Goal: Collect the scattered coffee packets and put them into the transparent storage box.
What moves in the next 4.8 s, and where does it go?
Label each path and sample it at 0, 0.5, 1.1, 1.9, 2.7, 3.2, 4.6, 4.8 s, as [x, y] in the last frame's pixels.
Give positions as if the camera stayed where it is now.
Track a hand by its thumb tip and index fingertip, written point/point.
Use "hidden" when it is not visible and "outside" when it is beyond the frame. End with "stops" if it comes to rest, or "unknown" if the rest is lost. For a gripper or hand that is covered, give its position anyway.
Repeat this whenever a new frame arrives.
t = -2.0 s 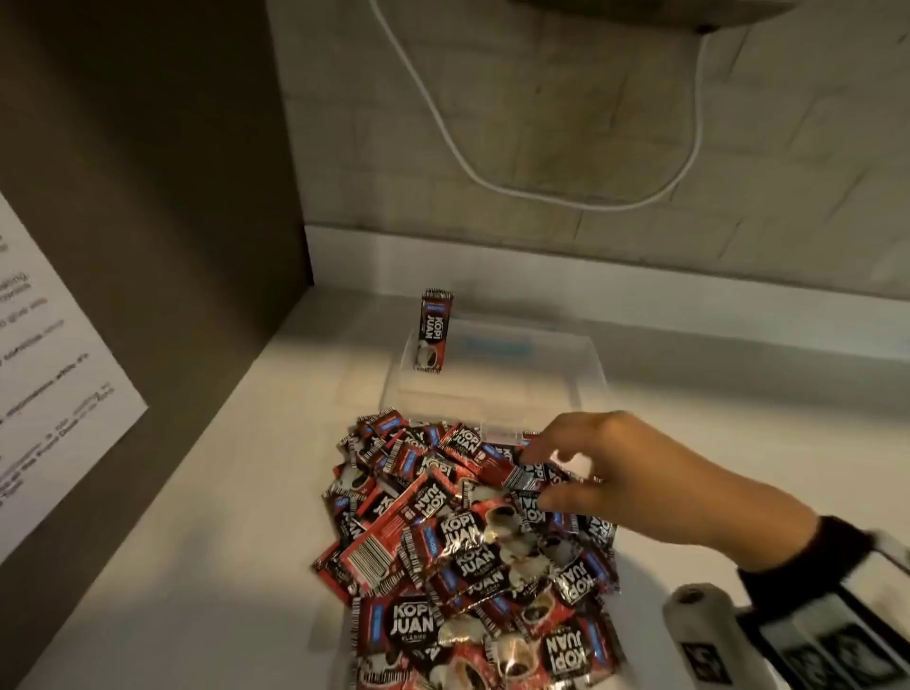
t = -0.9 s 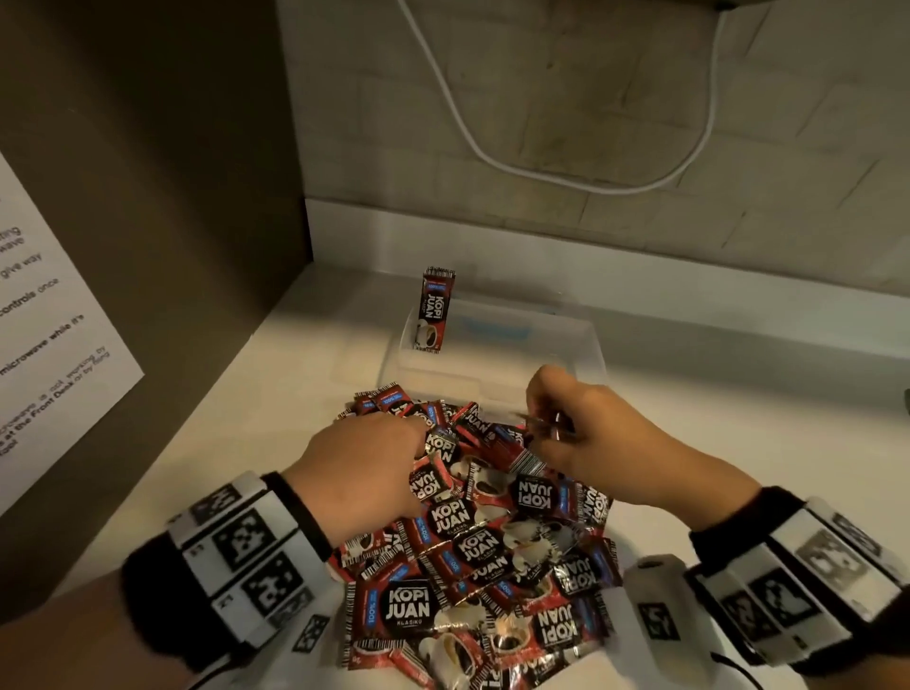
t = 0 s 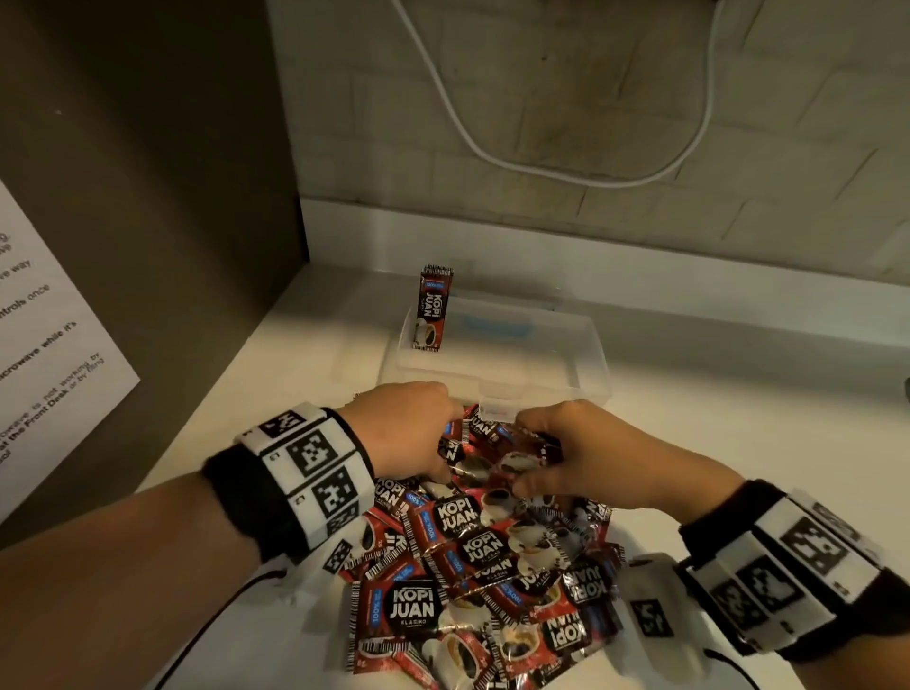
bunch of red and black coffee packets: [533, 445] [489, 528] [562, 425] [543, 439] [465, 514] [563, 417] [641, 300] [630, 268]
bunch of red and black coffee packets: [455, 434] [441, 428] [435, 433] [426, 439] [420, 411] [430, 464] [476, 286] [531, 289]
left hand: [461, 478]/[457, 429] [420, 427]/[449, 414] [476, 516]/[490, 434] [422, 487]/[447, 440] [411, 426]/[417, 414] [432, 524]/[445, 463] [507, 275]/[498, 247] [561, 270]/[533, 250]
right hand: [508, 490]/[510, 468] [488, 577]/[457, 510] [547, 449]/[557, 441] [546, 474]/[552, 459] [473, 562]/[433, 494] [544, 446]/[523, 423] [612, 328]/[605, 313] [609, 265]/[601, 255]

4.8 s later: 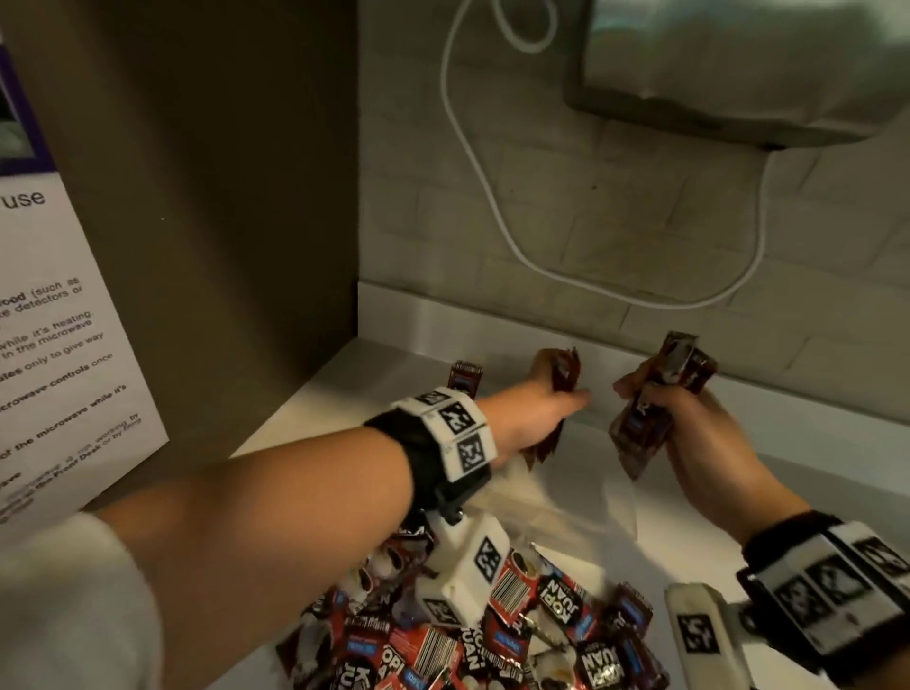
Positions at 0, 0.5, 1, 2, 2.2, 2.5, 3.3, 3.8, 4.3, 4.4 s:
bunch of red and black coffee packets: [661, 401] [623, 437] [617, 453] [602, 442] [583, 440] [550, 435] [552, 438] [539, 449] stops
bunch of red and black coffee packets: [556, 403] [591, 457] hidden hidden hidden hidden hidden hidden hidden hidden
left hand: [587, 390]/[563, 363] [618, 473]/[605, 430] [632, 510]/[616, 444] [592, 444]/[578, 413] [577, 447]/[562, 412] [542, 427]/[530, 399] [540, 440]/[526, 393] [436, 486]/[470, 446] outside/[454, 646] outside/[458, 647]
right hand: [640, 392]/[631, 382] [603, 422]/[610, 409] [619, 411]/[604, 405] [578, 501]/[591, 404] [556, 491]/[576, 404] [533, 486]/[542, 406] [539, 489]/[567, 389] [575, 607]/[552, 526] [447, 601]/[467, 558] [474, 595]/[501, 579]

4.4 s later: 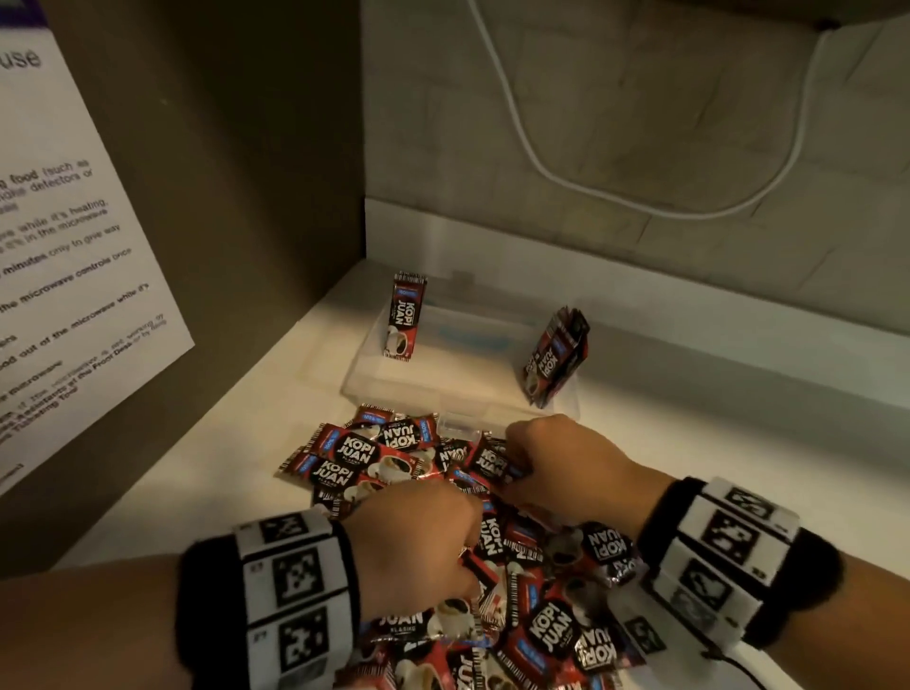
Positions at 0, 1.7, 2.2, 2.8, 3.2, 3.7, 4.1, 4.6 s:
bunch of red and black coffee packets: hidden [517, 497] [526, 497] [523, 487] [626, 408] [582, 463] [586, 495] [572, 518]
bunch of red and black coffee packets: hidden [455, 498] [367, 432] [372, 474] [375, 437] [440, 489] [449, 463] [468, 346]
left hand: [485, 571]/[479, 524] [436, 479]/[513, 460] [380, 469]/[390, 419] [383, 531]/[398, 460] [379, 454]/[389, 433] [437, 512]/[441, 469] [440, 485]/[454, 454] [477, 393]/[489, 354]
right hand: [493, 482]/[519, 468] [505, 497]/[498, 482] [520, 526]/[471, 481] [496, 520]/[496, 499] [598, 432]/[590, 403] [563, 488]/[552, 451] [574, 530]/[545, 498] [567, 543]/[558, 517]

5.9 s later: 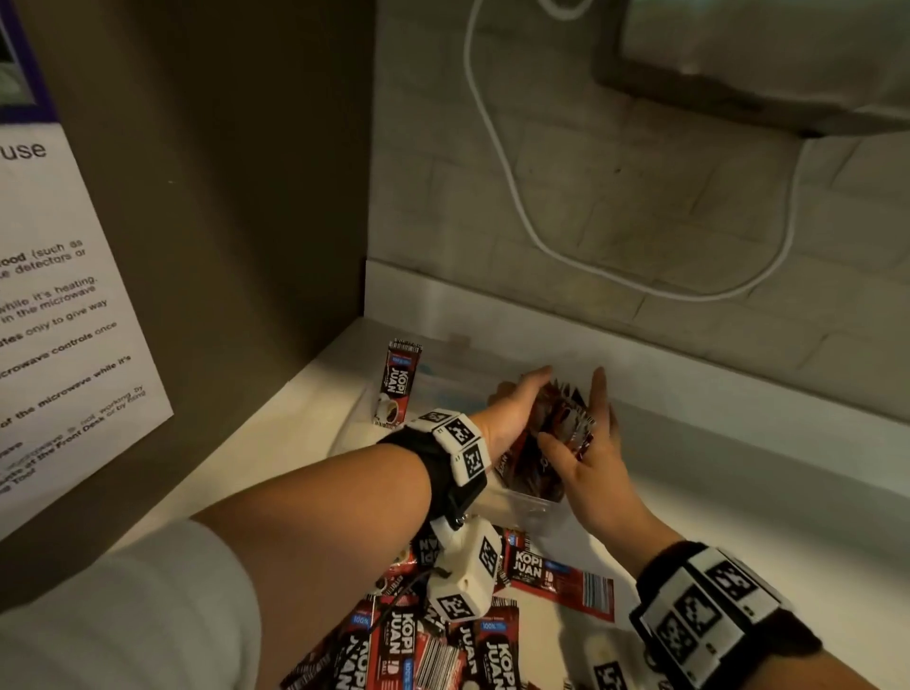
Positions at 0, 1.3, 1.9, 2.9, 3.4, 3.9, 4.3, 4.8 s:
left hand: [568, 357]/[551, 392] [522, 460]/[518, 382] [488, 405]/[490, 398] [547, 450]/[544, 420] [534, 442]/[521, 390] [536, 455]/[527, 388] [535, 455]/[521, 382] [383, 472]/[390, 470]
right hand: [537, 433]/[599, 361] [535, 503]/[597, 375] [533, 509]/[583, 386] [525, 474]/[586, 381] [531, 496]/[585, 373] [531, 503]/[582, 377] [531, 492]/[589, 368] [599, 574]/[580, 554]

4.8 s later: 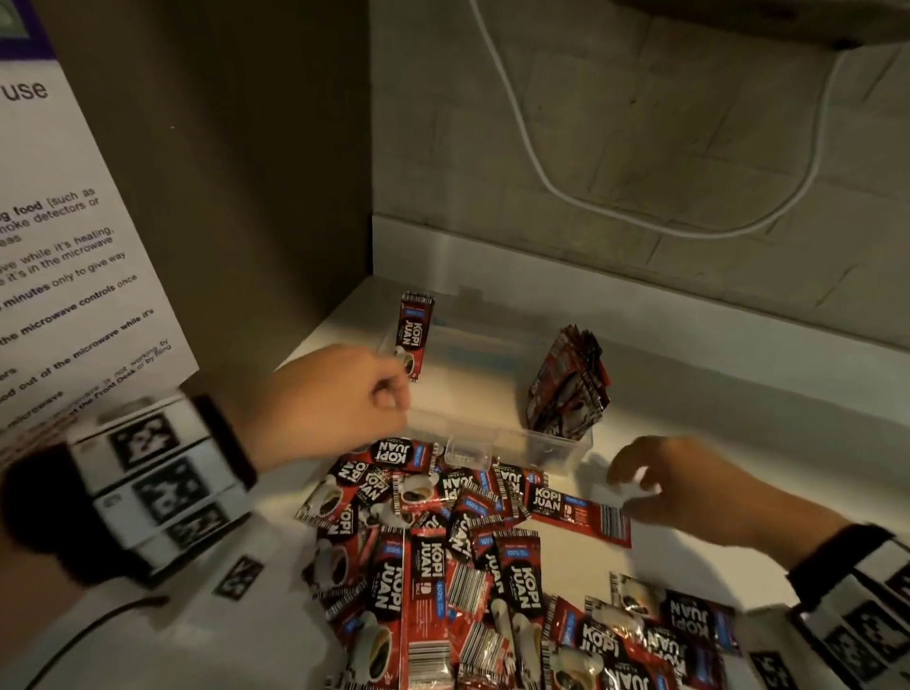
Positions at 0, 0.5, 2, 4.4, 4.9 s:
bunch of red and black coffee packets: hidden [593, 522] [601, 648] [666, 619] [644, 598]
bunch of red and black coffee packets: hidden hidden hidden [444, 557] [480, 588]
left hand: [405, 414]/[413, 413] [377, 465]/[382, 428] [469, 620]/[393, 595] [445, 602]/[455, 571] unknown
right hand: [616, 505]/[598, 488] [613, 535]/[623, 532] outside/[534, 609] outside/[629, 615] [626, 636]/[641, 631]

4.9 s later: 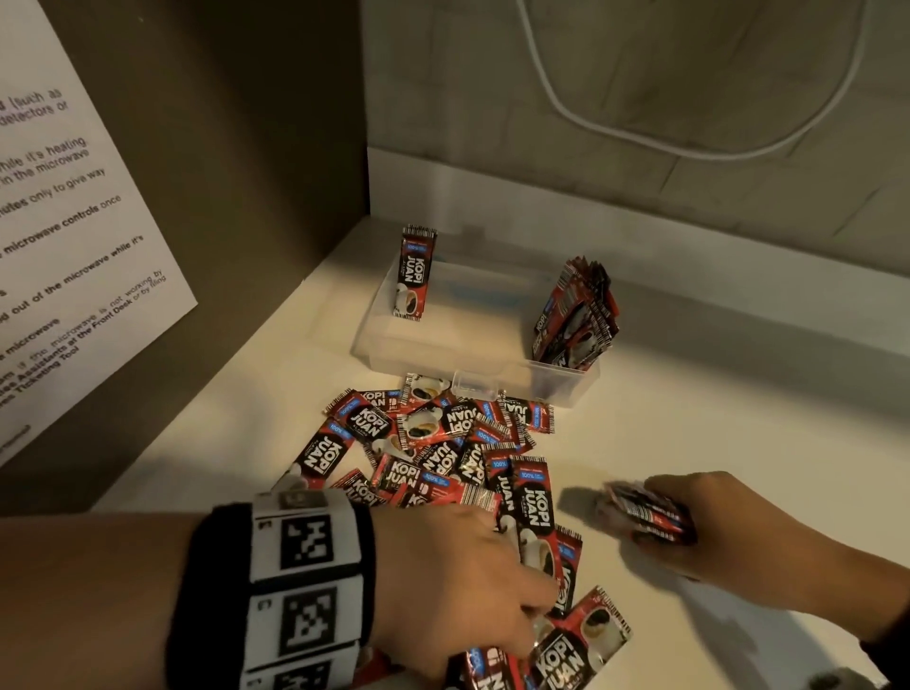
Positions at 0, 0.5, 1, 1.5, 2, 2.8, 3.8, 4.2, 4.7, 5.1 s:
bunch of red and black coffee packets: [647, 514] [559, 472] [576, 452] [508, 316] [488, 279] [548, 310] [548, 313] [541, 315] [553, 318] [552, 316]
bunch of red and black coffee packets: [490, 502] [537, 534] [452, 330] [485, 308] hidden hidden hidden hidden hidden hidden
right hand: [628, 548]/[643, 542] [535, 535]/[543, 452] [555, 515]/[568, 441] [468, 380]/[496, 272] [479, 356]/[526, 185] [626, 259]/[591, 274] [615, 265]/[580, 275] [614, 268]/[581, 276] [607, 273]/[580, 276] [604, 275]/[582, 277]

